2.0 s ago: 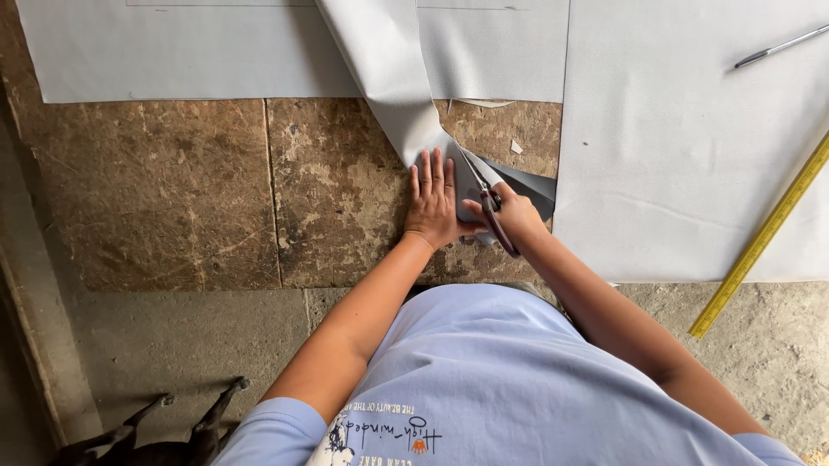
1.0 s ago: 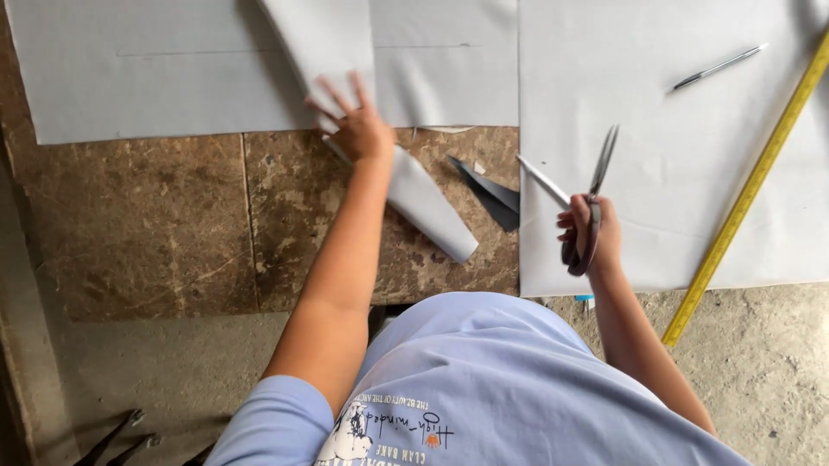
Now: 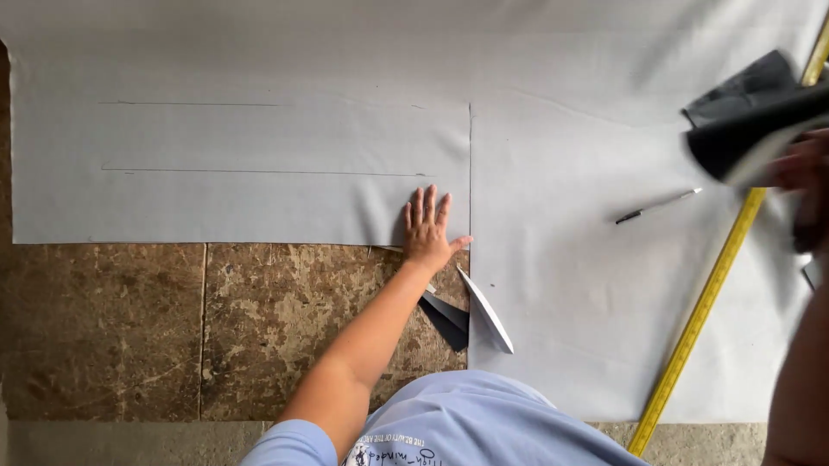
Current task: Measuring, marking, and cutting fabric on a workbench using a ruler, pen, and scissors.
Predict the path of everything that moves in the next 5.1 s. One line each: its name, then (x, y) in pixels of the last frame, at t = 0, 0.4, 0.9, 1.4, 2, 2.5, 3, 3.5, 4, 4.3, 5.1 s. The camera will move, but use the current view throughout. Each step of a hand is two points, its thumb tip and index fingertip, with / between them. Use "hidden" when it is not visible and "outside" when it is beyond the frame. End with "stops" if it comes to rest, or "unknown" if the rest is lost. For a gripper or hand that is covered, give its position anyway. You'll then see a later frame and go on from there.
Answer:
maroon-handled scissors: (811, 220) (547, 207) (534, 186) (514, 184) (475, 186) (435, 190) (367, 192) (330, 188) (296, 190) (292, 188) (145, 193)
tapered grey and black fabric strip: (758, 119) (694, 113) stops
left hand: (473, 235)/(447, 194) (481, 250)/(456, 201) (460, 233)/(461, 205) (469, 241)/(469, 212) (474, 246)/(476, 219) (473, 254)/(478, 227) (477, 270)/(481, 243) (326, 257)/(301, 226) (304, 279)/(297, 250) (302, 277)/(294, 250) (297, 284)/(294, 253)
right hand: (819, 144)/(794, 124) (531, 212)/(540, 226) (515, 200)/(520, 201) (506, 204)/(507, 196) (465, 206)/(469, 197) (419, 211)/(430, 199) (346, 215)/(362, 202) (319, 211)/(336, 199) (270, 216)/(297, 205) (275, 209)/(299, 199) (130, 217)/(161, 202)

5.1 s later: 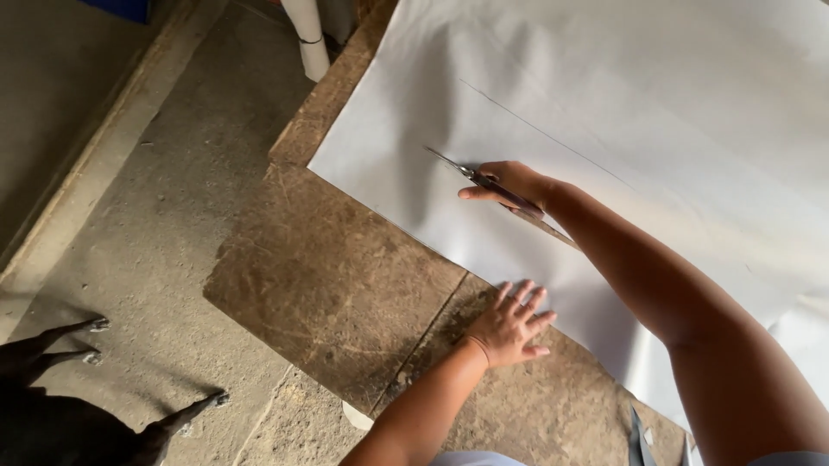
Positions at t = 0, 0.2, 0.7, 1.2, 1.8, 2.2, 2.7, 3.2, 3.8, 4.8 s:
maroon-handled scissors: (484, 181) (439, 152) (469, 147) outside outside outside outside outside (746, 266) (701, 223)
left hand: (549, 350)/(553, 313) (550, 354)/(556, 311) (556, 347)/(559, 311) (723, 374)/(761, 348) (740, 334)/(760, 314) (749, 355)/(771, 331) (749, 352)/(777, 331) (752, 362)/(787, 345) (758, 368)/(789, 351) (623, 304)/(628, 272)
right hand: (462, 197)/(480, 193) (414, 165)/(443, 167) (441, 167)/(457, 166) outside/(811, 430) outside/(819, 382) outside outside (812, 341)/(797, 321) (712, 279)/(721, 270) (674, 239)/(683, 238)

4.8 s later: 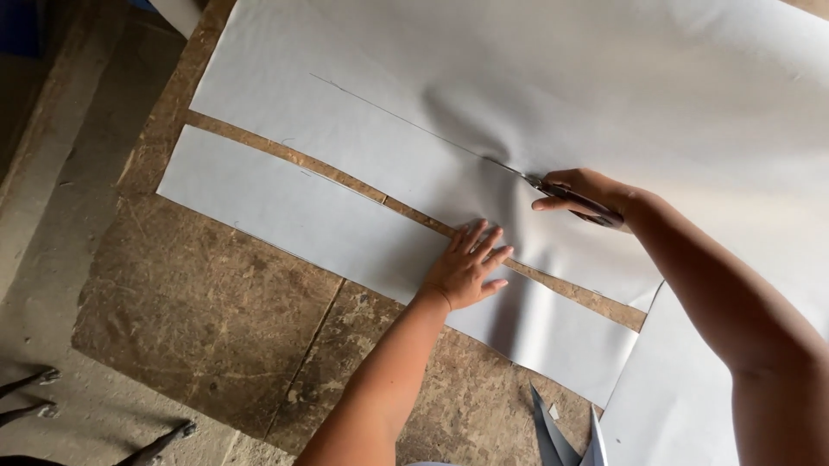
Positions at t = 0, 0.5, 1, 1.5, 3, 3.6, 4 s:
maroon-handled scissors: (552, 190) (491, 158) (425, 125) (317, 79) (699, 384) stops
long grey fabric strip with black back: (382, 252) (382, 252) (382, 252) (382, 252) (382, 252) (335, 242) (505, 319)
long grey fabric strip with black back: hidden hidden hidden hidden (430, 169) (613, 350) outside
left hand: (504, 284)/(507, 250) (503, 281)/(506, 247) (503, 280)/(506, 244) (506, 288)/(510, 242) (539, 362)/(556, 332) (499, 358)/(489, 367) outside/(665, 412)
right hand: (535, 211)/(550, 207) (482, 182)/(496, 176) (422, 152)/(439, 147) (332, 113)/(361, 104) (635, 279)/(664, 304) outside outside

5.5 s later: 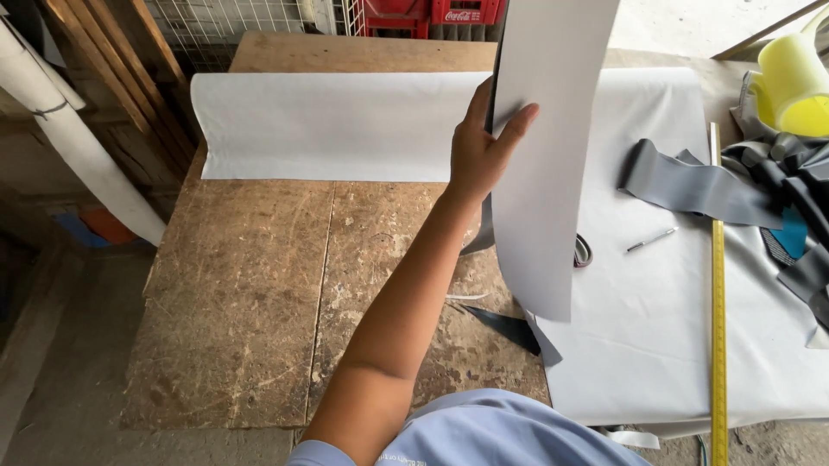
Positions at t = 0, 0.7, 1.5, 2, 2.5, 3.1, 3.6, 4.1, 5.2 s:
maroon-handled scissors: (580, 250) (580, 250) (580, 250) (580, 250) (573, 255) (546, 420) (525, 404) (522, 400) (497, 376)
long grey fabric strip with black back: (544, 155) (359, 125) (353, 277) (366, 309) (355, 296) (376, 317) (378, 320) (379, 320) (374, 315)
long grey fabric strip with black back: (544, 155) (354, 123) (361, 271) (386, 299) (375, 286) (384, 310) (385, 313) (386, 313) (378, 311)
left hand: (534, 112)/(512, 76) (302, 97)/(297, 84) (441, 374)/(436, 374) (454, 387)/(442, 382) (461, 381)/(455, 371) (471, 388)/(464, 375) (471, 393)/(465, 379) (472, 393)/(466, 379) (477, 409)/(472, 393)

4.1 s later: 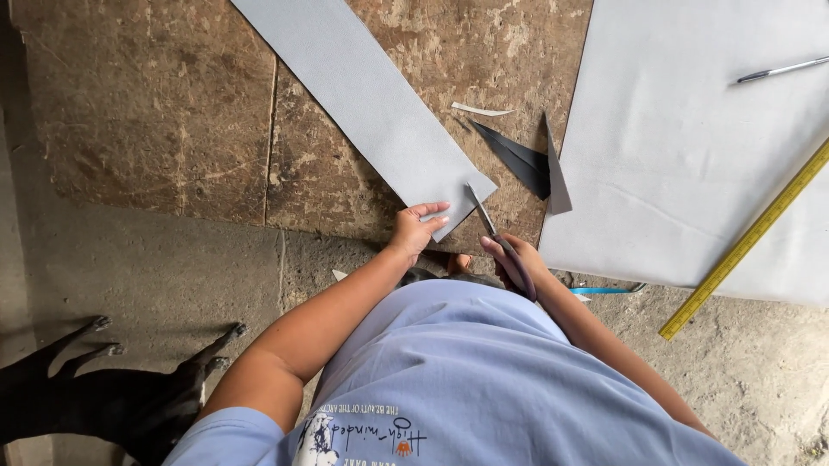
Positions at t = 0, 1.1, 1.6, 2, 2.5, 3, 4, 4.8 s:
maroon-handled scissors: (500, 243) (480, 215) (473, 210) (470, 208) (470, 189) (513, 179) stops
long grey fabric strip with black back: (363, 106) (352, 101) (349, 104) (348, 105) (347, 99) (282, 4) (511, 121) (746, 110)
long grey fabric strip with black back: (363, 106) (352, 101) (349, 104) (348, 105) (347, 99) (282, 4) (511, 121) (746, 110)
left hand: (449, 220)/(447, 203) (450, 237)/(449, 219) (451, 243)/(449, 224) (451, 248)/(449, 230) (446, 250)/(445, 232) (430, 237)/(439, 199) (615, 184)/(624, 150) (802, 140)/(813, 42)
right hand: (482, 239)/(493, 257) (456, 211)/(468, 224) (445, 202)/(462, 217) (444, 200)/(461, 213) (449, 180)/(463, 196) (453, 208)/(449, 194) outside outside

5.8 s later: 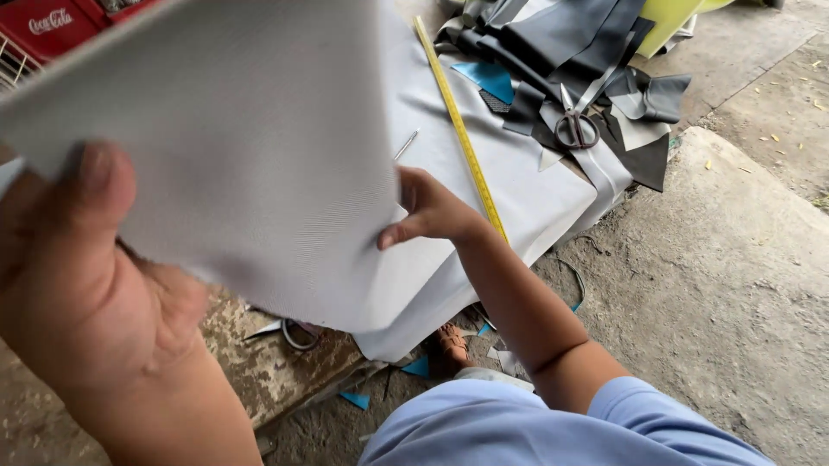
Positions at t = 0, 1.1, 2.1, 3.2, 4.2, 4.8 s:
tapered grey and black fabric strip: (259, 168) (466, 220) hidden hidden hidden hidden
long grey fabric strip with black back: (233, 155) (461, 222) hidden hidden hidden hidden
long grey fabric strip with black back: (233, 155) (461, 222) hidden hidden hidden hidden
large light grey fabric sheet: (518, 194) (518, 194) (518, 194) (385, 114) (409, 153) (409, 137)
long yellow ruler: (466, 142) (466, 142) (466, 142) (512, 98) (515, 91) (515, 91)
ballpoint pen with black cap: (405, 146) (405, 146) (405, 146) (514, 128) (548, 147) hidden
left hand: (102, 163)/(84, 90) (427, 212)/(376, 170) (338, 223)/(318, 220) (319, 252)/(303, 252) (333, 254)/(311, 256) (307, 234)/(302, 235)
right hand: (390, 241)/(355, 177) (464, 181)/(479, 156) outside (502, 134)/(514, 122) (528, 161)/(553, 154) (530, 117)/(540, 115)

